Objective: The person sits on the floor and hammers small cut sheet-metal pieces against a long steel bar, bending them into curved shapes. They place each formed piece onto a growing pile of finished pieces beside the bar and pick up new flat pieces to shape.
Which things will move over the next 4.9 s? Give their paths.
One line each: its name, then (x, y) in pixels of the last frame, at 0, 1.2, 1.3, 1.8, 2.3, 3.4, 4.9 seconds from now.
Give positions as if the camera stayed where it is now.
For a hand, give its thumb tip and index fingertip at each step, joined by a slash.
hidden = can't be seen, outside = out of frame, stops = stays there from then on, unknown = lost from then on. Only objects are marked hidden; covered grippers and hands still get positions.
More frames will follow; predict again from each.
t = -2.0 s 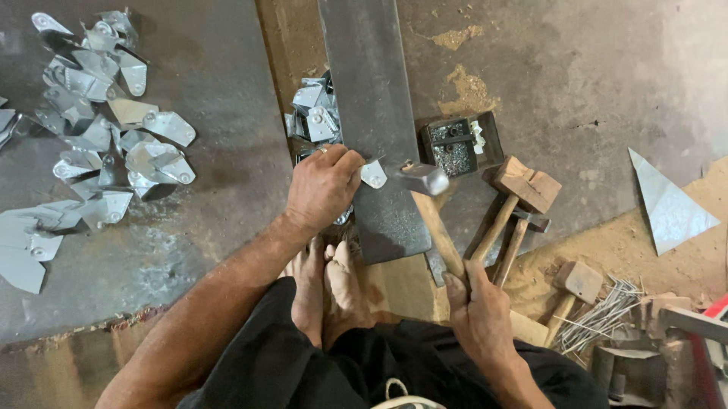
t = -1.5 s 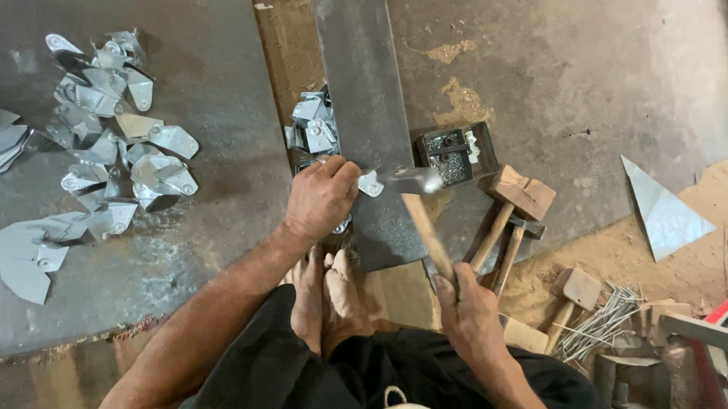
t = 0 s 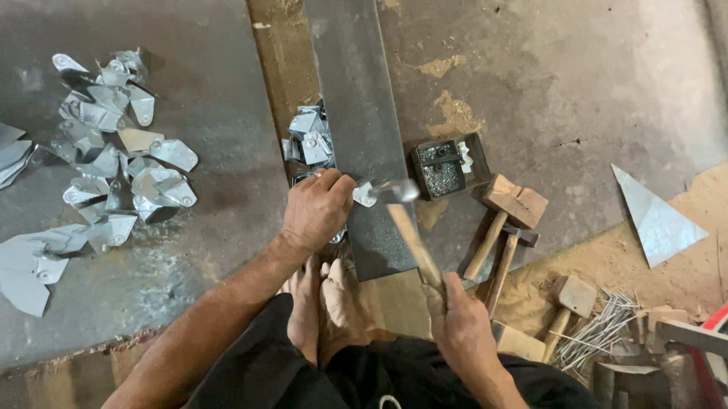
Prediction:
steel-headed hammer with wooden handle: (414, 242) (424, 258) (418, 274) (418, 303) (418, 303) (418, 303) (411, 231)
bent sheet-metal corner piece: (359, 194) (353, 184) (346, 172) (328, 171) (348, 177) (352, 164) (360, 187)
left hand: (349, 192)/(349, 188) (346, 184)/(336, 182) (342, 178)/(333, 185) (326, 181)/(323, 189) (338, 176)/(330, 173) (344, 165)/(336, 161) (351, 188)/(350, 183)
right hand: (432, 291)/(441, 284) (444, 311)/(436, 315) (438, 318)/(433, 320) (369, 207)/(374, 196) (566, 173)/(560, 178) (388, 187)/(390, 183) (423, 268)/(439, 277)

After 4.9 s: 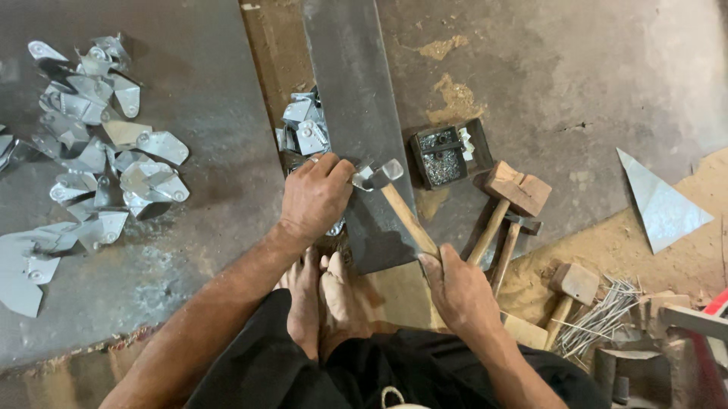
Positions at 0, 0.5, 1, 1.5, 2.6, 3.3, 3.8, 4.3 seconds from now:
steel-headed hammer with wooden handle: (412, 223) (536, 278) (426, 302) (429, 307) (429, 307) (429, 307) (429, 307) (432, 291)
bent sheet-metal corner piece: (358, 178) (361, 178) (364, 184) (339, 166) (334, 149) (344, 150) (349, 159) (360, 180)
left hand: (349, 179)/(347, 174) (348, 177)/(345, 176) (356, 171)/(369, 164) (334, 165)/(329, 154) (326, 147)/(318, 148) (336, 148)/(329, 148) (343, 155)/(335, 153) (352, 174)/(347, 170)
right hand: (424, 260)/(441, 269) (486, 263)/(469, 282) (443, 295)/(438, 293) (434, 218)/(430, 216) (372, 183)/(374, 179) (371, 188)/(375, 183) (404, 180)/(397, 183) (429, 316)/(442, 311)

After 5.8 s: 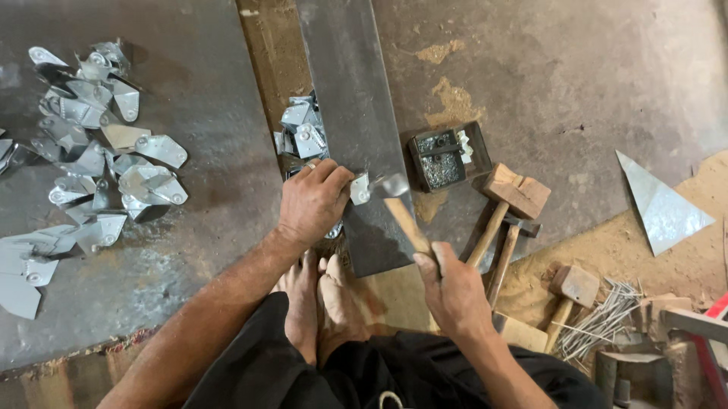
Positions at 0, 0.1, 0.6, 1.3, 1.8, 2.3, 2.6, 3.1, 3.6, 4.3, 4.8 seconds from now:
steel-headed hammer with wooden handle: (414, 233) (428, 237) (450, 225) (415, 299) (416, 311) (416, 311) (416, 311) (416, 311) (417, 301) (410, 228) (413, 234)
bent sheet-metal corner piece: (162, 149) (162, 149) (162, 149) (148, 146) (207, 139) (262, 131) (356, 167) (337, 153) (356, 181) (358, 186) (359, 186)
left hand: (348, 184)/(346, 180) (347, 183)/(347, 178) (346, 183)/(345, 179) (137, 131)/(120, 115) (282, 127)/(264, 123) (260, 116)/(241, 124) (341, 150)/(346, 144) (334, 152)/(332, 141) (353, 175)/(345, 171) (348, 182)/(348, 177) (349, 183)/(348, 179)
right hand: (419, 258)/(428, 253) (422, 259)/(430, 255) (450, 262)/(445, 271) (438, 295)/(429, 294) (428, 257)/(421, 253) (406, 232)/(396, 226) (398, 217)/(392, 216) (373, 193)/(379, 190) (419, 328)/(436, 316) (421, 261)/(432, 249) (419, 262)/(419, 263)

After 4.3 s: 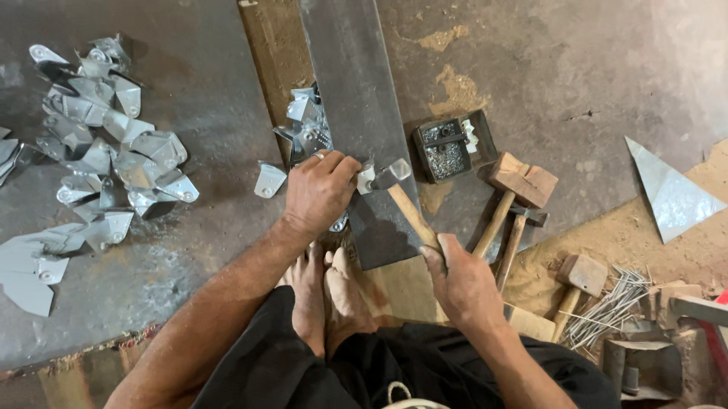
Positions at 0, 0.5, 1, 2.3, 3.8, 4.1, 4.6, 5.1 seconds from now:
steel-headed hammer with wooden handle: (416, 220) (419, 226) (414, 228) (428, 303) (416, 219) (412, 220) (535, 275) (429, 287)
bent sheet-metal corner piece: (363, 178) (364, 179) (365, 178) (330, 133) (362, 173) (362, 173) (362, 175) hidden
left hand: (353, 174)/(352, 170) (353, 175)/(353, 172) (352, 176)/(353, 171) (324, 141)/(313, 146) (349, 176)/(347, 172) (347, 173)/(345, 174) (348, 173)/(342, 176) (203, 150)/(181, 129)
right hand: (428, 252)/(438, 241) (426, 254)/(426, 255) (427, 256)/(434, 260) (366, 181)/(377, 180) (428, 253)/(442, 244) (424, 253)/(437, 247) (474, 272)/(471, 275) (442, 294)/(437, 295)

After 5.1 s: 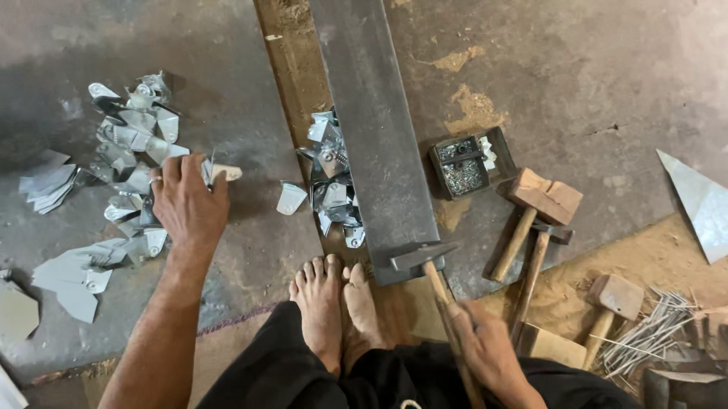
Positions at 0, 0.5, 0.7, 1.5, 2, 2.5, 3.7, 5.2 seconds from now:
steel-headed hammer with wooden handle: (447, 304) (450, 319) (450, 319) (450, 319) (450, 319) (446, 308) (436, 251) (441, 292)
bent sheet-metal corner piece: (291, 198) (291, 187) (289, 187) (292, 183) (294, 192) (358, 165) (374, 192) (356, 165)
bent sheet-metal corner piece: (218, 172) (236, 170) (243, 169) (273, 166) stops
left hand: (230, 171)/(212, 153) (294, 179)/(292, 163) (266, 182)/(267, 164) (311, 198)/(261, 160) (283, 191)/(281, 188) (354, 161)/(349, 153) (365, 190)/(361, 185) (359, 176)/(370, 173)
right hand: (460, 312)/(455, 313) (463, 280)/(457, 271) (446, 270)/(441, 261) (395, 199)/(392, 196) (394, 194)/(395, 190) (441, 339)/(461, 319) (444, 283)/(456, 281) (450, 313)/(455, 328)

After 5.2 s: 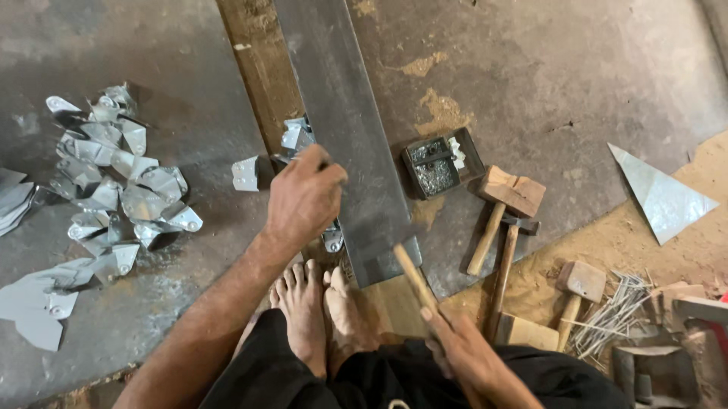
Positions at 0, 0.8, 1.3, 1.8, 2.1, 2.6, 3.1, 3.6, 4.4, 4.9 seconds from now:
steel-headed hammer with wooden handle: (421, 289) (428, 312) (428, 312) (428, 312) (433, 293) (408, 239) (397, 239) (497, 295) (417, 309) (417, 309)
bent sheet-metal corner piece: (330, 168) (322, 173) (331, 168) (352, 191) (352, 194) (354, 198) (354, 198) (354, 199) hidden hidden
bent sheet-metal corner piece: (250, 174) (250, 174) (250, 174) (250, 174) (250, 174) (250, 174) (250, 174) (250, 174) (240, 172) (266, 171)
left hand: (334, 179)/(344, 176) (316, 175)/(304, 179) (321, 171)/(309, 172) (345, 190)/(337, 185) (344, 193)/(335, 189) (345, 196)/(338, 196) (341, 198)/(339, 196) (344, 198)/(339, 199) (252, 166)/(224, 155) (269, 149)/(261, 150)
right hand: (431, 308)/(436, 322) (383, 215)/(382, 209) (358, 203)/(364, 195) (424, 299)/(444, 282) (439, 322)/(448, 317) (420, 270)/(429, 257) (416, 269)/(425, 258) (440, 277)/(436, 273) (401, 346)/(385, 342) (396, 246)/(396, 251)

